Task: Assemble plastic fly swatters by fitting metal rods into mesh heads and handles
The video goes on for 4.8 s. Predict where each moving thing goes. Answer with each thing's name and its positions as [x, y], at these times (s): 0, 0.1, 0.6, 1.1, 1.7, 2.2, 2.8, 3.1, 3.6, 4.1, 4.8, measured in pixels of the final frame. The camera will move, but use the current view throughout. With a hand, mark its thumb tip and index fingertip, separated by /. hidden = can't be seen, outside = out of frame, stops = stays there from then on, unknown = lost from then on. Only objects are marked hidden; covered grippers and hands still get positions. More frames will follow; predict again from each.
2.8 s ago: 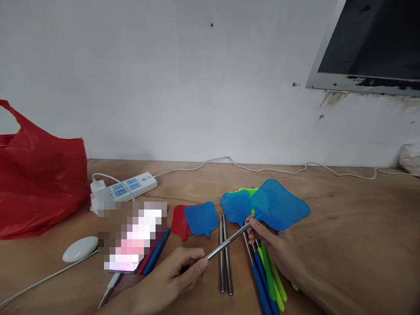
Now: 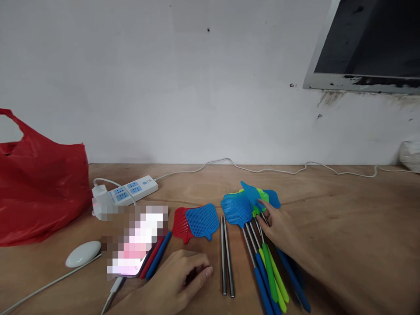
metal rod: [228, 256] [228, 256] [228, 256] [228, 256] [239, 258] [245, 260] [249, 241] [246, 242] [244, 241] [249, 238] [242, 224]
blue plastic handle: [159, 255] [159, 255] [159, 255] [159, 255] [159, 255] [159, 255] [165, 241] [167, 236] [169, 239] [179, 249] [197, 266]
left hand: [213, 268]/[200, 287] [212, 268]/[200, 286] [212, 269]/[200, 286] [203, 253]/[196, 271] [205, 255]/[198, 273] [202, 254]/[201, 267] [168, 241]/[162, 245] [167, 242]/[161, 245] [163, 247]/[159, 247] [178, 249]/[179, 249] [202, 270]/[203, 267]
right hand: [259, 214]/[255, 202] [260, 216]/[255, 205] [247, 234]/[248, 237] [238, 259]/[226, 253] [238, 260]/[239, 264] [245, 259]/[238, 251] [245, 236]/[244, 224] [242, 235]/[242, 223] [241, 235]/[238, 221] [243, 227]/[240, 223] [253, 214]/[251, 214]

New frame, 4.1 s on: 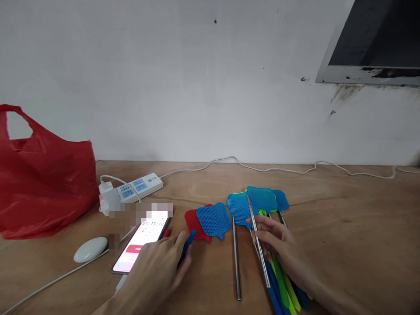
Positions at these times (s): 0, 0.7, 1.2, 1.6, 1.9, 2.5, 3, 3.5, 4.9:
metal rod: [258, 241] [250, 226] [247, 230] [243, 244] [239, 236] [231, 246] [233, 250] [269, 244] [266, 262]
blue plastic handle: [184, 249] [203, 268] [200, 270] [207, 269] [204, 263] [196, 266] [198, 275] [283, 293] [306, 311]
blue mesh swatter head: [214, 220] [214, 220] [214, 220] [214, 220] [214, 220] [214, 220] [214, 220] [214, 220] [206, 243]
left hand: [184, 248]/[184, 248] [207, 271]/[208, 268] [209, 267]/[208, 268] [214, 270]/[211, 271] [212, 263]/[209, 264] [211, 262]/[210, 264] [216, 269]/[215, 269] [212, 259]/[219, 235] [213, 258]/[205, 221]
right hand: [251, 229]/[248, 224] [263, 215]/[260, 215] [260, 218]/[255, 220] [249, 233]/[247, 237] [258, 218]/[252, 222] [250, 233]/[247, 237] [246, 242]/[238, 241] [260, 214]/[257, 226] [250, 239]/[238, 254]

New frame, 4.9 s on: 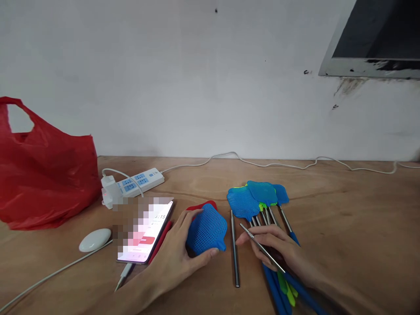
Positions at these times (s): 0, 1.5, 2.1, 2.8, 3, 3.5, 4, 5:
metal rod: [265, 251] [258, 263] [259, 264] [260, 267] [262, 266] [261, 271] [261, 266] [262, 264]
blue plastic handle: [303, 292] [314, 305] [315, 306] hidden hidden hidden hidden hidden
left hand: [214, 248]/[206, 213] [204, 230]/[198, 204] [204, 234]/[199, 206] [208, 231]/[200, 202] [209, 233]/[201, 201] [211, 236]/[198, 204] [207, 225]/[200, 204] [209, 227]/[201, 203]
right hand: [250, 230]/[238, 244] [238, 259]/[239, 275] [237, 259]/[237, 277] [241, 259]/[239, 272] [242, 257]/[242, 274] [241, 258]/[240, 271] [237, 256]/[265, 274] [235, 252]/[245, 280]

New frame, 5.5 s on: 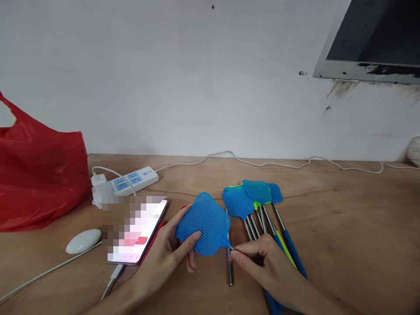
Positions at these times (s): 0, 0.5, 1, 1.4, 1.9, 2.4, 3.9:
blue plastic handle: hidden [298, 307] [296, 297] [296, 299] [294, 295] [295, 298] [304, 303]
left hand: [203, 230]/[193, 204] [202, 224]/[192, 205] [187, 219]/[190, 210] [187, 223]/[192, 213] [190, 226]/[196, 219] [197, 219]/[191, 202] [197, 225]/[192, 207]
right hand: [228, 253]/[248, 282] [224, 251]/[230, 271] [235, 236]/[233, 260] [234, 238]/[233, 263] [235, 233]/[234, 258] [234, 248]/[223, 249] [230, 249]/[229, 268]

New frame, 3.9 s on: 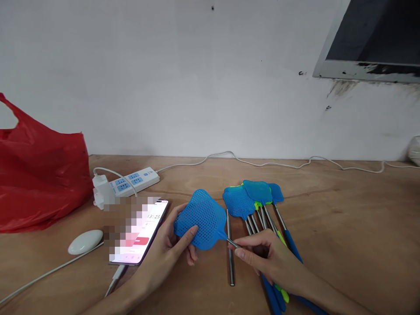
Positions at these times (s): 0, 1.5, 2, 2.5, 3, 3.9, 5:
metal rod: [254, 260] [258, 231] [230, 230] [228, 236] [227, 239] [226, 238] [215, 239]
blue plastic handle: [306, 303] [237, 277] [201, 256] [197, 258] [194, 260] [193, 260] [186, 258]
blue mesh swatter head: [201, 220] [268, 185] [254, 190] [255, 194] [259, 197] [271, 204] [257, 208]
left hand: [199, 225]/[194, 207] [215, 243]/[213, 259] [217, 258]/[212, 267] [219, 261]/[205, 270] [215, 258]/[202, 272] [216, 253]/[198, 273] [211, 251]/[197, 273]
right hand: [232, 249]/[231, 268] [261, 205]/[261, 213] [256, 208]/[251, 212] [256, 216]/[253, 220] [256, 212]/[255, 216] [256, 213]/[251, 220] [263, 205]/[264, 209]

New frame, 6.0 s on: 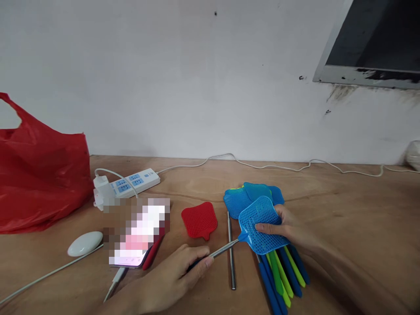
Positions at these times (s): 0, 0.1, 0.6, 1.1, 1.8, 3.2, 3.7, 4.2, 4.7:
metal rod: [222, 250] [222, 251] [220, 237] [226, 250] [237, 234] [273, 236] hidden hidden hidden
metal rod: [231, 251] [231, 251] [231, 251] [231, 251] [231, 251] [231, 251] [231, 251] [231, 251] [245, 259]
blue plastic handle: [194, 265] [194, 265] [190, 258] [196, 268] [205, 262] [299, 284] [307, 294] stops
blue mesh swatter head: [264, 225] [264, 226] [265, 206] [271, 219] [279, 197] [245, 194] [253, 196] stops
red plastic handle: [154, 250] [154, 250] [154, 250] [154, 250] [154, 250] [154, 250] [154, 250] [170, 253] [187, 256]
left hand: [215, 259]/[202, 279] [215, 259]/[201, 281] [213, 252]/[200, 273] [222, 257]/[212, 277] [216, 258]/[211, 277] [210, 254]/[205, 269] [199, 246]/[201, 225] [193, 242]/[200, 229] [191, 248]/[198, 239]
right hand: [255, 228]/[254, 223] [256, 228]/[254, 225] [287, 188]/[267, 209] [239, 235]/[236, 235] [269, 203]/[260, 211] [253, 210]/[255, 213] [259, 211]/[259, 192] [250, 225]/[240, 220] [239, 249]/[240, 256]

